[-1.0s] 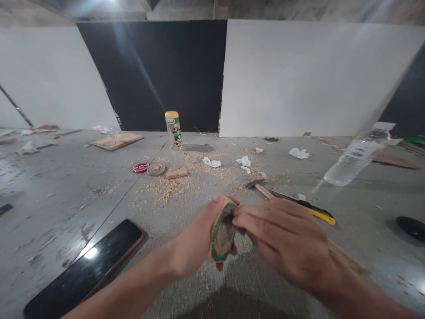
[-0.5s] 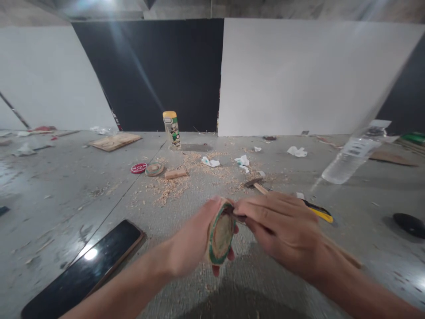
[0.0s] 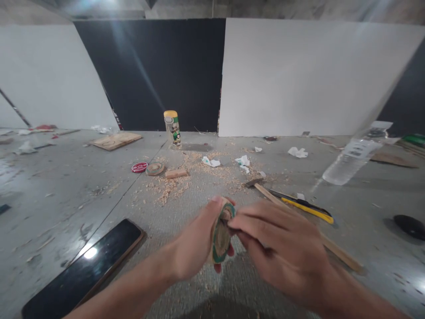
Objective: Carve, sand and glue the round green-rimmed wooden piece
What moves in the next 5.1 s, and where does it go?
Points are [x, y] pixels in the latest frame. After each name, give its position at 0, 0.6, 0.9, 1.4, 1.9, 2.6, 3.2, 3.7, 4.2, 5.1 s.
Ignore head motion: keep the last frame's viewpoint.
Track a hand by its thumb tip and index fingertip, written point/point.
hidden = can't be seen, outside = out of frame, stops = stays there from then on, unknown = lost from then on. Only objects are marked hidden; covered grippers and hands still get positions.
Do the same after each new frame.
round green-rimmed wooden piece: [222, 233] [222, 234] [222, 231] [221, 232] [220, 228] [219, 219] [216, 218] [212, 215] [211, 214] [219, 229]
folded dark brown sandpaper: [226, 221] [226, 225] [225, 224] [228, 210] [224, 236] [238, 229] [235, 234] [240, 229] [251, 203] [246, 218]
left hand: [218, 195]/[242, 217] [216, 196]/[241, 214] [218, 195]/[241, 211] [219, 196]/[242, 213] [214, 193]/[236, 206] [207, 190]/[224, 192] [206, 186]/[223, 190] [203, 187]/[223, 185] [208, 190]/[235, 190] [221, 220]/[230, 196]
right hand: [245, 217]/[230, 221] [245, 224]/[228, 231] [244, 222]/[229, 228] [245, 223]/[228, 229] [242, 228]/[224, 235] [226, 229]/[225, 246] [227, 232]/[228, 246] [232, 232]/[231, 248] [242, 202]/[242, 212] [238, 213]/[235, 222]

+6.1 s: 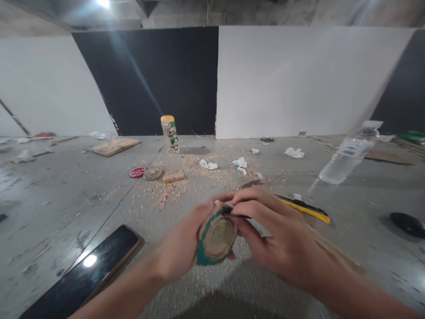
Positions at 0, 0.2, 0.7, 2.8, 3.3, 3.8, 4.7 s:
folded dark brown sandpaper: [232, 213] [231, 212] [229, 214] [232, 240] [233, 236] [233, 229] [233, 229]
left hand: [214, 198]/[239, 200] [212, 193]/[235, 201] [216, 194]/[233, 199] [202, 213]/[218, 194] [204, 208]/[227, 199] [203, 212]/[225, 202] [201, 213]/[224, 201]
right hand: [238, 216]/[233, 224] [241, 217]/[228, 221] [243, 219]/[227, 220] [217, 227]/[223, 246] [217, 227]/[224, 241] [219, 222]/[224, 240] [220, 221]/[227, 239]

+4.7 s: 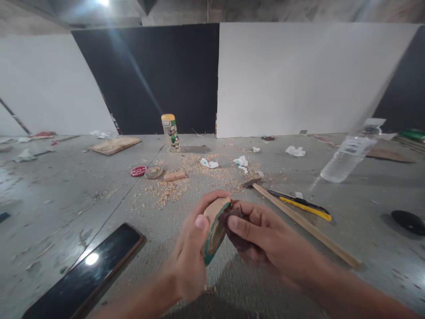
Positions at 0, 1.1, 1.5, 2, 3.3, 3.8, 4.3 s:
folded dark brown sandpaper: [236, 226] [230, 238] [232, 229] [230, 234] [232, 226] [227, 238] [227, 230]
right hand: [223, 218]/[230, 236] [217, 226]/[226, 245] [215, 226]/[223, 243] [217, 224]/[224, 242] [217, 224]/[226, 241] [216, 222]/[225, 241] [218, 221]/[226, 238]

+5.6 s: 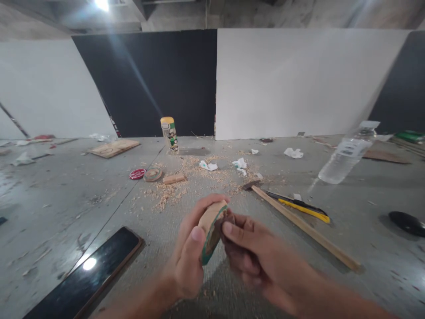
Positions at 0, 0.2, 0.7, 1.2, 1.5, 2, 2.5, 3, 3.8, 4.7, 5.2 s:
round green-rimmed wooden piece: [212, 230] [212, 230] [212, 230] [211, 233] [210, 231] [211, 232] [212, 233] [199, 209] [196, 205] [214, 223] [219, 230]
folded dark brown sandpaper: [230, 233] [228, 239] [232, 230] [234, 235] [236, 228] [237, 231] [230, 245] [256, 203] [253, 202] [264, 210] [239, 210]
left hand: [198, 226]/[222, 203] [197, 225]/[221, 202] [196, 224]/[221, 202] [195, 231]/[218, 203] [195, 233]/[219, 203] [196, 231]/[219, 203] [196, 228]/[218, 203] [190, 199]/[207, 183] [186, 175]/[212, 180] [196, 188]/[228, 186] [208, 195]/[232, 196]
right hand: [218, 225]/[227, 240] [218, 225]/[226, 242] [220, 221]/[231, 240] [224, 219]/[235, 234] [224, 224]/[240, 245] [222, 225]/[234, 242] [219, 224]/[230, 242] [242, 195]/[252, 210] [241, 190]/[247, 206] [244, 210]/[245, 213] [241, 218]/[226, 222]

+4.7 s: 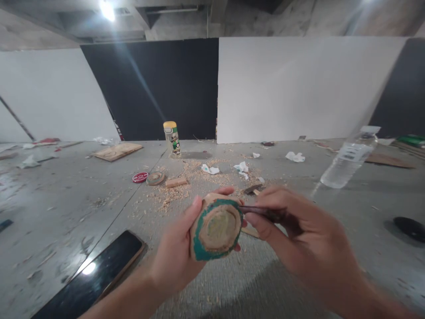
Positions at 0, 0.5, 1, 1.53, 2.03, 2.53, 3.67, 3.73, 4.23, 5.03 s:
round green-rimmed wooden piece: [218, 228] [222, 235] [195, 201] [210, 221] [209, 253] [211, 259] [196, 237] stops
folded dark brown sandpaper: [267, 214] [242, 215] [243, 210] stops
small wooden-handled carving chisel: [252, 232] [252, 232] [252, 232] [256, 203] [249, 278] [240, 282] [257, 247] stops
left hand: [201, 193]/[232, 191] [213, 200]/[236, 200] [198, 196]/[196, 191] [219, 222]/[214, 207] [219, 261]/[219, 239] [225, 271]/[226, 251] [122, 184]/[125, 181] [126, 179]/[127, 177] unknown
right hand: [248, 215]/[249, 218] [245, 222]/[230, 226] [243, 212]/[236, 203] [250, 200]/[247, 208] [240, 262]/[236, 272] [238, 271]/[251, 308] unknown

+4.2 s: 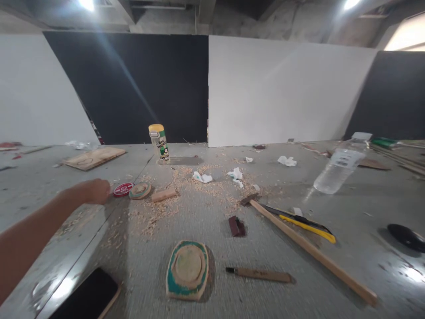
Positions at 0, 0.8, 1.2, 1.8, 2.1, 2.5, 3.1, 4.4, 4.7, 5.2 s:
thin wire strand: hidden [177, 195] hidden hidden hidden [226, 218] [219, 223] [180, 232] [188, 244] [190, 247]

